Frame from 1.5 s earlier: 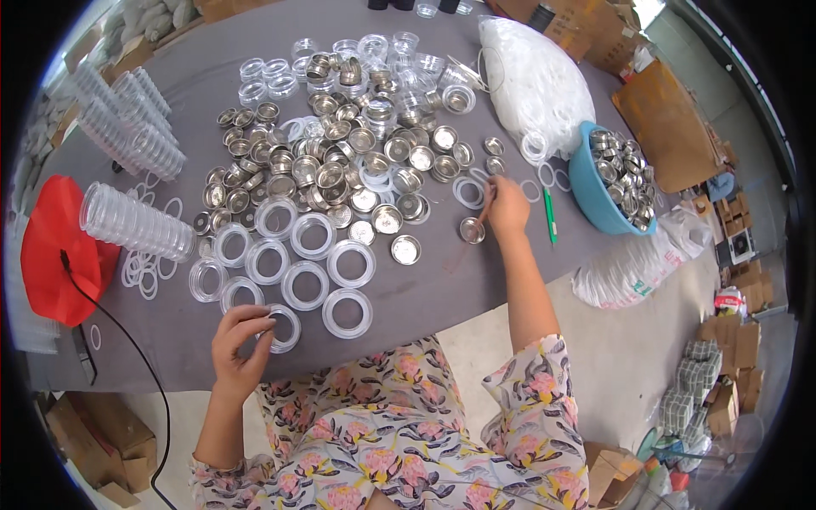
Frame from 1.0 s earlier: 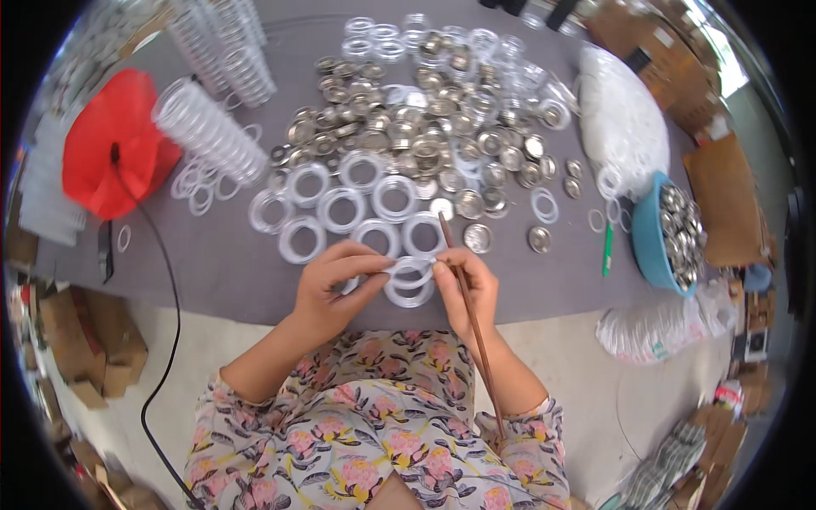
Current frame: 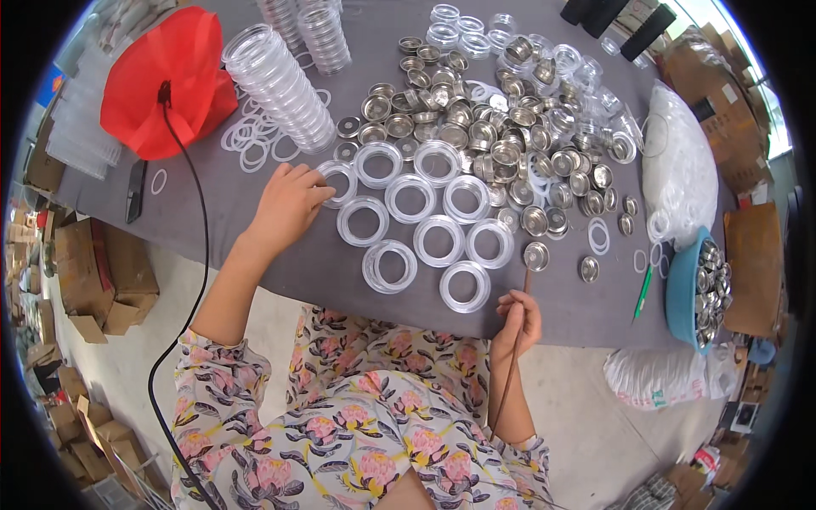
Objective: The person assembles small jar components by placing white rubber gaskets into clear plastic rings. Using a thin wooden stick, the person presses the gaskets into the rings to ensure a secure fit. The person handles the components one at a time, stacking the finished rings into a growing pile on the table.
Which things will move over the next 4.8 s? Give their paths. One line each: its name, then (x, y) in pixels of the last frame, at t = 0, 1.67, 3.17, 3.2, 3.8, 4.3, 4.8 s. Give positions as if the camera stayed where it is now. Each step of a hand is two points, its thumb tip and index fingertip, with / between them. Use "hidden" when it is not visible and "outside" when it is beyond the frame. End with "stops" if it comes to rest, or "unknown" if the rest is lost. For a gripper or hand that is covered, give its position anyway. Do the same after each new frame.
thin brown wooden stick: (515, 351) (504, 296) (518, 320) (514, 316) (493, 328) (501, 286) (502, 305)
stack of clear plastic rings: (389, 266) (398, 284) (387, 287) (387, 287) (390, 288) (389, 288) (381, 286)
clear plastic ring: (363, 221) (363, 221) (386, 284) (384, 285) (389, 285) (389, 286) (381, 283)
left hand: (318, 204)/(330, 192) (405, 312)/(384, 251) (389, 317)/(391, 273) (394, 317)/(390, 263) (404, 315)/(390, 253) (406, 317)/(392, 252) (346, 226)/(338, 195)
right hand: (517, 303)/(510, 292) (409, 270)/(425, 291) (456, 278)/(449, 304) (446, 279)/(443, 305) (416, 283)/(426, 300) (408, 257)/(421, 284) (445, 258)/(436, 280)

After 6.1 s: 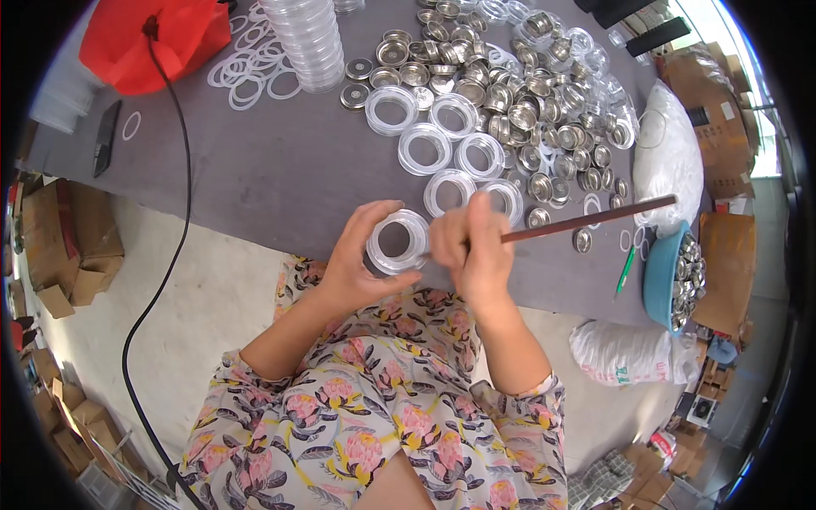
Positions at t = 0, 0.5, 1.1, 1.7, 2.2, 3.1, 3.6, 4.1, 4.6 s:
thin brown wooden stick: (561, 226) (521, 241) (516, 258) (520, 240) (531, 278) (574, 304) (562, 273) (563, 233) (583, 205)
stack of clear plastic rings: (396, 245) (390, 246) (395, 245) (390, 243) (412, 233) (412, 233) (412, 233) (415, 230) (416, 227)
clear plastic ring: (398, 241) (391, 242) (395, 239) (392, 239) (425, 232) hidden hidden hidden hidden
clear plastic ring: (390, 110) (390, 110) (390, 110) (390, 110) (390, 110) (403, 231) (414, 224) stops
left hand: (414, 276)/(396, 202) (414, 274)/(397, 202) (415, 276)/(398, 202) (412, 273)/(396, 202) (364, 134)/(376, 113) (374, 264)/(394, 261) (410, 265)/(407, 193) (422, 266)/(413, 189) (421, 263)/(410, 186)
right hand: (490, 189)/(466, 259) (474, 198)/(437, 259) (482, 204)/(445, 274) (470, 192)/(432, 258) (508, 227)/(459, 277) (592, 263)/(535, 296) (557, 225)/(499, 276) (517, 173)/(481, 239) (520, 149)/(485, 223)

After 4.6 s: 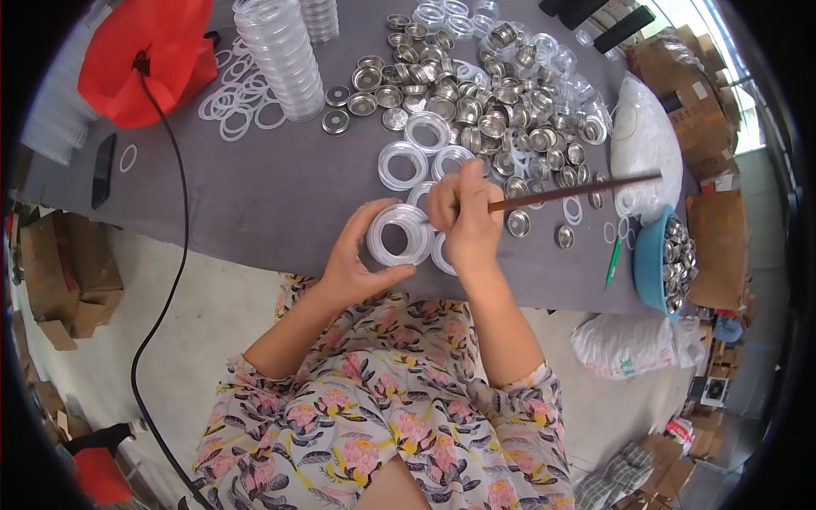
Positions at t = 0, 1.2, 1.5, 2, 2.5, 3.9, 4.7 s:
thin brown wooden stick: (546, 196) (569, 289) (578, 281) (527, 229) (533, 186) hidden (549, 229)
clear plastic ring: (402, 166) (383, 148) (403, 231) (398, 236) (396, 237) hidden hidden
clear plastic ring: (446, 254) (446, 254) (446, 254) hidden hidden (423, 229) (411, 229)
left hand: (407, 271)/(390, 201) (369, 183)/(376, 172) (372, 265)/(388, 258) (418, 274)/(407, 194) (418, 272)/(402, 196) (413, 278)/(388, 183) (424, 274)/(412, 188)
right hand: (481, 154)/(459, 225) (577, 245)/(517, 284) (595, 236)/(533, 280) (502, 181)/(457, 242) (469, 157)/(440, 233) (448, 271)/(440, 260) (533, 190)/(493, 261)

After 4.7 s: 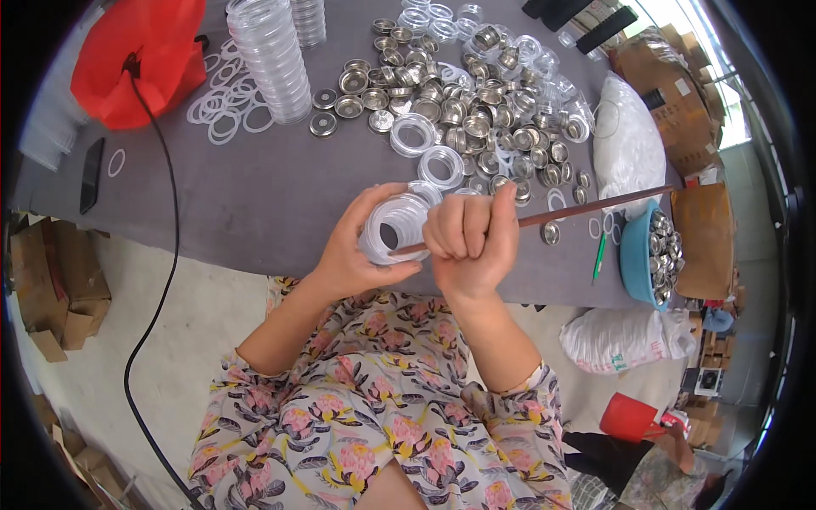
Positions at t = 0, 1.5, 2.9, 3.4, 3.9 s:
thin brown wooden stick: (535, 219) (566, 166) hidden (573, 215) (578, 170)
stack of clear plastic rings: (394, 233) (400, 230) (402, 216) (400, 224) (401, 226)
clear plastic ring: (423, 194) (423, 194) (408, 209) (409, 217) (408, 219)
left hand: (413, 271)/(399, 186) (421, 262)/(401, 184) (415, 255)/(406, 168) (421, 261)/(408, 177) (424, 264)/(409, 181)
right hand: (518, 182)/(482, 253) (512, 134)/(485, 207) (469, 223)/(466, 219) (560, 168)/(507, 221) (528, 139)/(499, 220)

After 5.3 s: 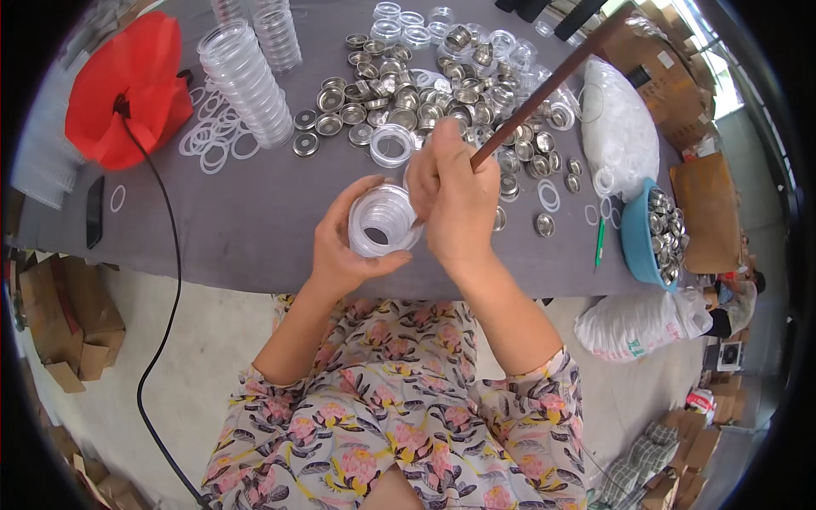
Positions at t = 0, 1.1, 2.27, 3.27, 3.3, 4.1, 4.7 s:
thin brown wooden stick: (525, 112) (490, 229) (578, 198) (540, 134) (564, 122) (530, 191) (609, 211)
clear plastic ring: hidden (464, 203) (397, 223) (398, 220) (400, 220) (393, 219) hidden
clear plastic ring: (421, 178) (421, 178) (421, 178) (421, 178) (421, 178) (434, 168) (402, 214)
left hand: (410, 260)/(378, 182) (408, 263)/(371, 181) (419, 263)/(389, 178) (422, 260)/(376, 173) (423, 259)/(379, 173) (413, 259)/(363, 168) (420, 253)/(385, 157)
right hand: (451, 111)/(443, 195) (464, 232)/(469, 220) (542, 150)/(492, 221) (484, 109)/(482, 196) (493, 102)/(491, 189) (449, 214)/(446, 201) (601, 170)/(557, 234)

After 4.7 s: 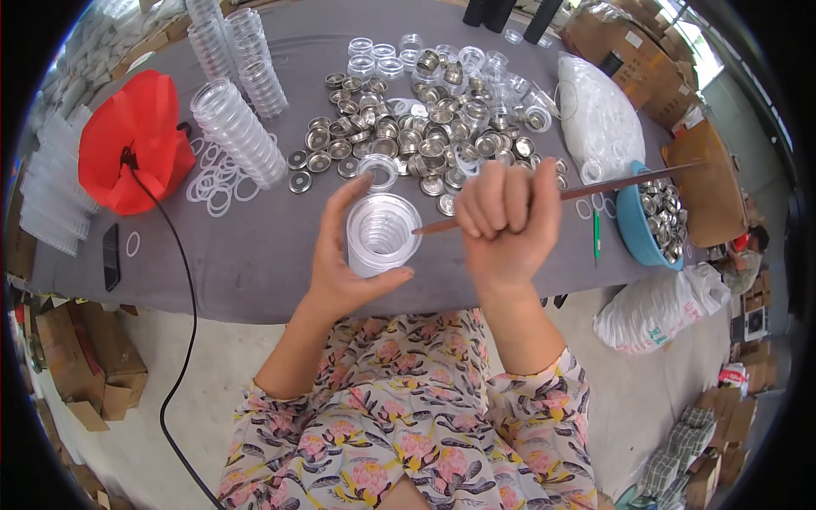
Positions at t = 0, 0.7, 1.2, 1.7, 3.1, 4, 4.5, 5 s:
thin brown wooden stick: (567, 194) (532, 167) (508, 147) (511, 123) (353, 164) (609, 186) (523, 158) (561, 121)
clear plastic ring: (376, 172) (376, 172) (376, 172) (376, 172) (379, 171) (388, 215) stops
left hand: (407, 264)/(365, 182) (420, 266)/(376, 194) (422, 264)/(374, 194) (421, 264)/(378, 193) (407, 272)/(345, 198) (397, 264)/(363, 175) (413, 259)/(374, 174) (416, 256)/(377, 177)
right hand: (553, 157)/(522, 225) (493, 133)/(460, 208) (460, 117)/(438, 198) (439, 120)/(451, 211) (384, 192)/(385, 182) (523, 168)/(505, 212) (491, 125)/(464, 214) (473, 98)/(483, 207)

